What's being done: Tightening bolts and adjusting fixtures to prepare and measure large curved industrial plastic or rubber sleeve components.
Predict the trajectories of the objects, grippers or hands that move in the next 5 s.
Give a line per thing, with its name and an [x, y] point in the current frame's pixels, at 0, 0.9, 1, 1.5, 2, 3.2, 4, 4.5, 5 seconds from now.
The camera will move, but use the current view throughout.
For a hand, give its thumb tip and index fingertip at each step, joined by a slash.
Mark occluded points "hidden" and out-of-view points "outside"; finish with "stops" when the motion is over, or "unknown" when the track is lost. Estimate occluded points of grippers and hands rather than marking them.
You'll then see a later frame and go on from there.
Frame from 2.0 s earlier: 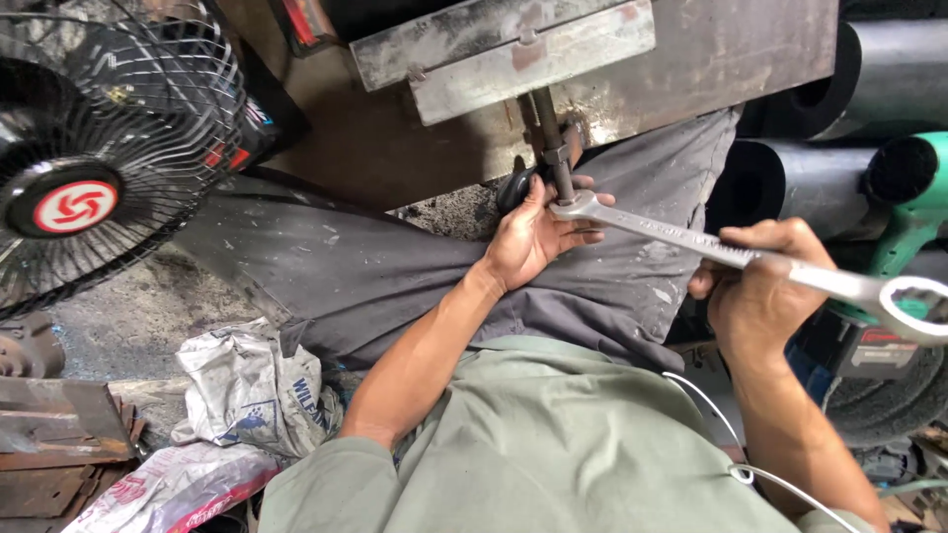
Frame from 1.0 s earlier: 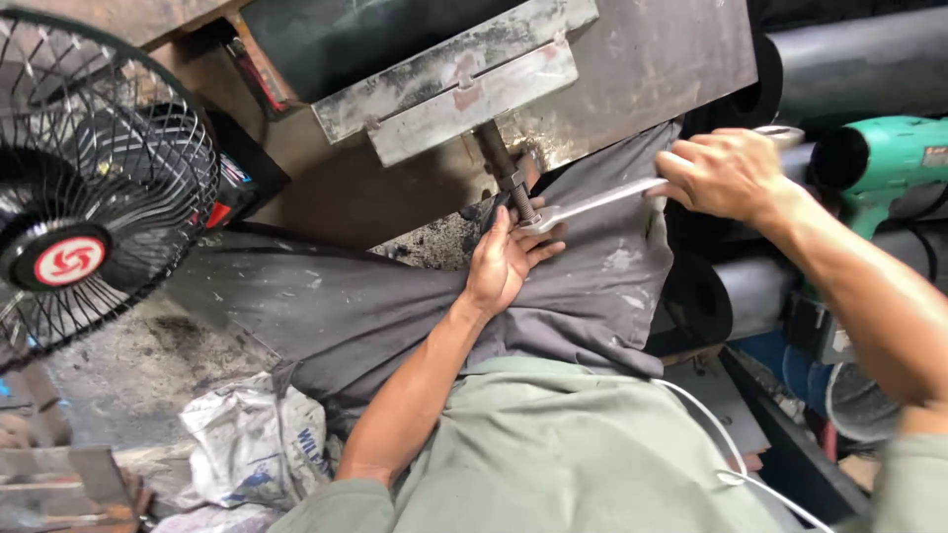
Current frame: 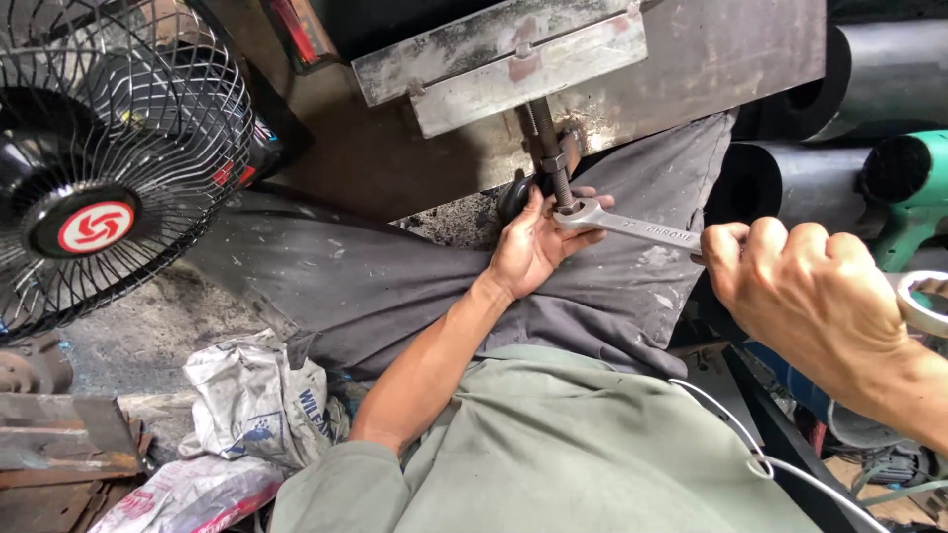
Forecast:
large silver combination wrench: [733, 249] [742, 245] [733, 241] [712, 179] [741, 234] [730, 194] [738, 221] [726, 185] [750, 246]
left hand: [529, 186]/[587, 190] [533, 185]/[591, 187] [532, 184]/[590, 189] [535, 187]/[592, 191] [535, 183]/[594, 191] [543, 186]/[605, 195] [549, 187]/[594, 191] [541, 185]/[603, 195] [548, 181]/[609, 193]
right hand: [748, 246]/[765, 243] [752, 253]/[766, 224] [746, 241]/[761, 219] [704, 200]/[733, 179] [717, 251]/[776, 243] [749, 213]/[775, 195] [712, 236]/[784, 218] [726, 201]/[766, 183] [739, 267]/[787, 249]

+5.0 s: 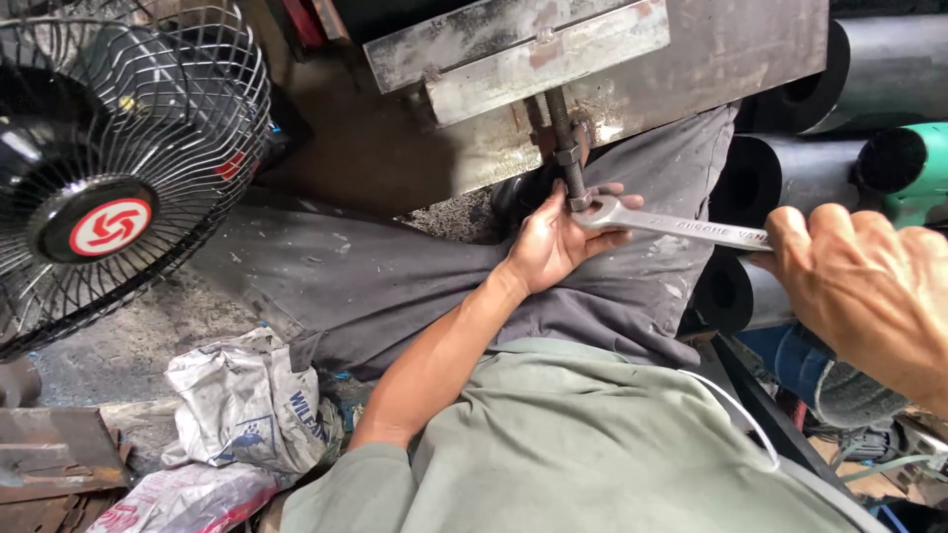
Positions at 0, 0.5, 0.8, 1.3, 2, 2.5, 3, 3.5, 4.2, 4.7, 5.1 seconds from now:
large silver combination wrench: [767, 240] [751, 235] [754, 241] [747, 237] [728, 184] [733, 241] [717, 169] [740, 201] [738, 244] [740, 200] [720, 186]
long dark steel clamp bolt: [566, 148] [566, 148] [566, 148] [568, 147] [557, 165] [568, 151] [570, 166] [563, 175] [565, 157] [569, 168] [559, 170]
left hand: [557, 175]/[619, 188] [554, 177]/[614, 179] [553, 175]/[617, 181] [563, 180]/[611, 191] [544, 188]/[602, 189] [545, 185]/[602, 192] [554, 198]/[591, 194] [560, 199]/[607, 194] [560, 192]/[600, 190] [564, 204]/[593, 195] [553, 197]/[602, 195]
right hand: [757, 260]/[803, 242] [758, 256]/[791, 235] [772, 254]/[795, 236] [713, 256]/[777, 247] [710, 209]/[747, 183] [726, 256]/[783, 250] [704, 190]/[738, 159] [733, 211]/[772, 192] [737, 252]/[778, 251] [715, 210]/[766, 189] [706, 207]/[742, 181]

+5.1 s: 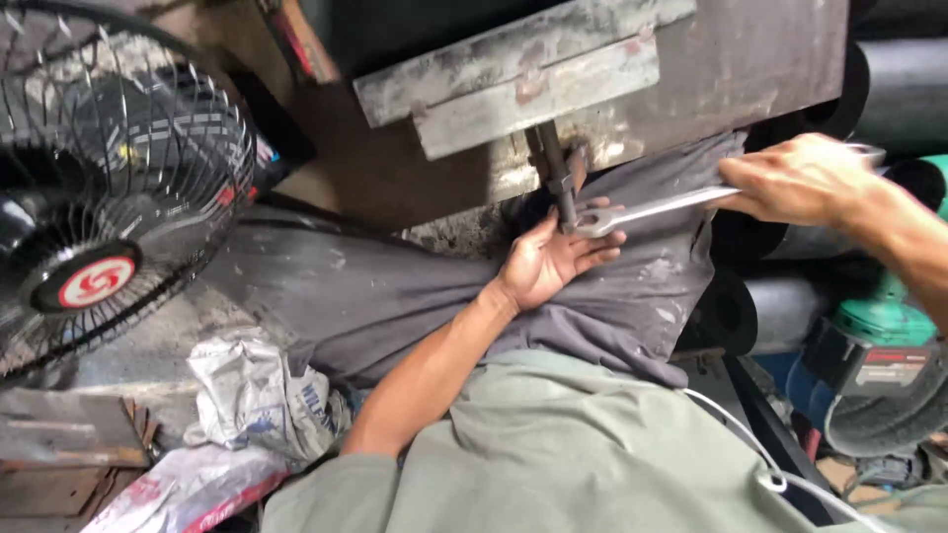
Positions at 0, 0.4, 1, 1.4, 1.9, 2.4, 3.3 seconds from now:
large silver combination wrench: [726, 190] [731, 266] [727, 190] [755, 206] [735, 275] [725, 260] [924, 73]
left hand: [552, 203]/[602, 201] [557, 201]/[602, 201] [556, 207]/[584, 199] [555, 204]/[599, 202] [558, 201]/[605, 200] [558, 197]/[590, 199] [530, 250]/[542, 243]
right hand: [711, 212]/[749, 185] [751, 275]/[780, 259] [711, 199]/[756, 173] [736, 234]/[773, 207] [764, 277]/[790, 278] [732, 248]/[747, 267] [913, 117]/outside

